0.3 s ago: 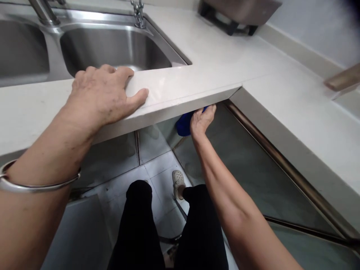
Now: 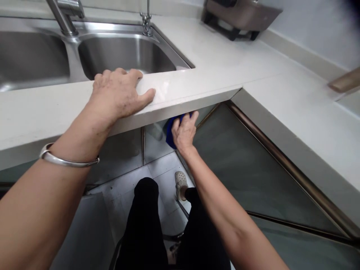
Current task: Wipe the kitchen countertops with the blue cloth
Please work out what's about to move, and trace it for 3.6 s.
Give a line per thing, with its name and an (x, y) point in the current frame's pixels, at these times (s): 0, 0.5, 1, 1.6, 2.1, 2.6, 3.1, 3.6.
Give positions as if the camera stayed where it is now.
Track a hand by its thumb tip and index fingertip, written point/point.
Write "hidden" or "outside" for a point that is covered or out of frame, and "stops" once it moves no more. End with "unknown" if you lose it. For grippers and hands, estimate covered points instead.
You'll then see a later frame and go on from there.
blue cloth: (173, 130) (142, 145) (183, 133) (152, 143) (190, 127) (205, 127) (159, 138) (147, 152)
left hand: (156, 90)/(139, 78) (155, 94)/(143, 78) (154, 93)/(142, 81) (155, 90)/(141, 80) (156, 89)/(137, 79) (152, 91)/(135, 79) (152, 92)/(138, 79) (142, 111)/(149, 101)
right hand: (180, 118)/(182, 113) (140, 137)/(144, 132) (182, 125)/(186, 118) (152, 137)/(150, 126) (190, 120)/(195, 109) (210, 110)/(213, 106) (159, 130)/(163, 127) (151, 139)/(146, 130)

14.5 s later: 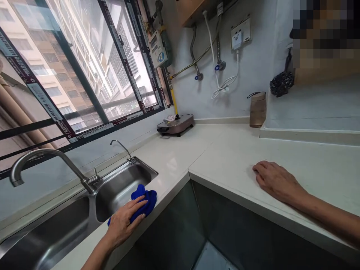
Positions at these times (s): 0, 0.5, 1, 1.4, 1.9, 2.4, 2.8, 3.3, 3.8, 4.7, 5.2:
blue cloth: (139, 203) (173, 166) (220, 152) (275, 165) (267, 168) outside outside (237, 142) (190, 158) outside outside
left hand: (143, 215)/(147, 201) (179, 170)/(179, 163) (232, 155)/(233, 151) (236, 152)/(238, 143) (158, 191)/(155, 181) (163, 200)/(158, 182) (163, 200)/(158, 182) (163, 204)/(159, 183) (164, 201)/(160, 182) (163, 196)/(158, 180) (167, 199)/(161, 178)
right hand: (257, 174)/(253, 176) (259, 173)/(255, 174) (261, 168)/(250, 157) (260, 166)/(255, 153) (256, 171)/(251, 161) outside (336, 148)/(348, 147) (223, 143)/(228, 138) (186, 163)/(180, 157) outside outside

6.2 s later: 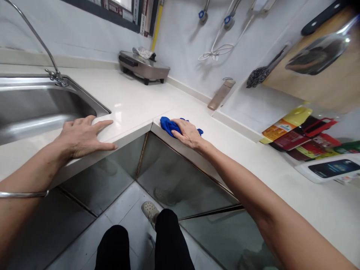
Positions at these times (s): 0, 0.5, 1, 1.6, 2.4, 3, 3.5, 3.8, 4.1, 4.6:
blue cloth: (175, 127) (246, 150) (226, 133) (144, 105) (131, 118) (134, 113) (188, 126) (205, 141) (214, 139) (227, 128)
left hand: (116, 141)/(110, 121) (114, 141)/(108, 121) (115, 145)/(109, 123) (115, 149)/(111, 124) (87, 144)/(86, 130) (87, 144)/(82, 127) (86, 142)/(80, 125) (85, 141)/(79, 125) (83, 140)/(79, 125) (83, 139)/(79, 125)
right hand: (171, 131)/(169, 121) (242, 151)/(246, 145) (217, 129)/(223, 129) (134, 107)/(137, 99) (120, 122)/(120, 113) (123, 113)/(125, 106) (181, 127)/(182, 121) (203, 141)/(200, 136) (219, 134)/(217, 136) (249, 106)/(239, 119)

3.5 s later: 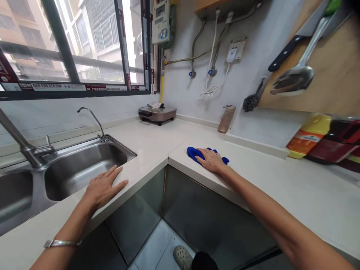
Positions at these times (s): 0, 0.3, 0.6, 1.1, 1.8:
blue cloth: (202, 155) (223, 167) (232, 164) (241, 152) (254, 165)
right hand: (196, 157)/(196, 151) (220, 167)/(217, 162) (234, 158)/(234, 160) (253, 130)/(250, 141) (242, 135)/(239, 137)

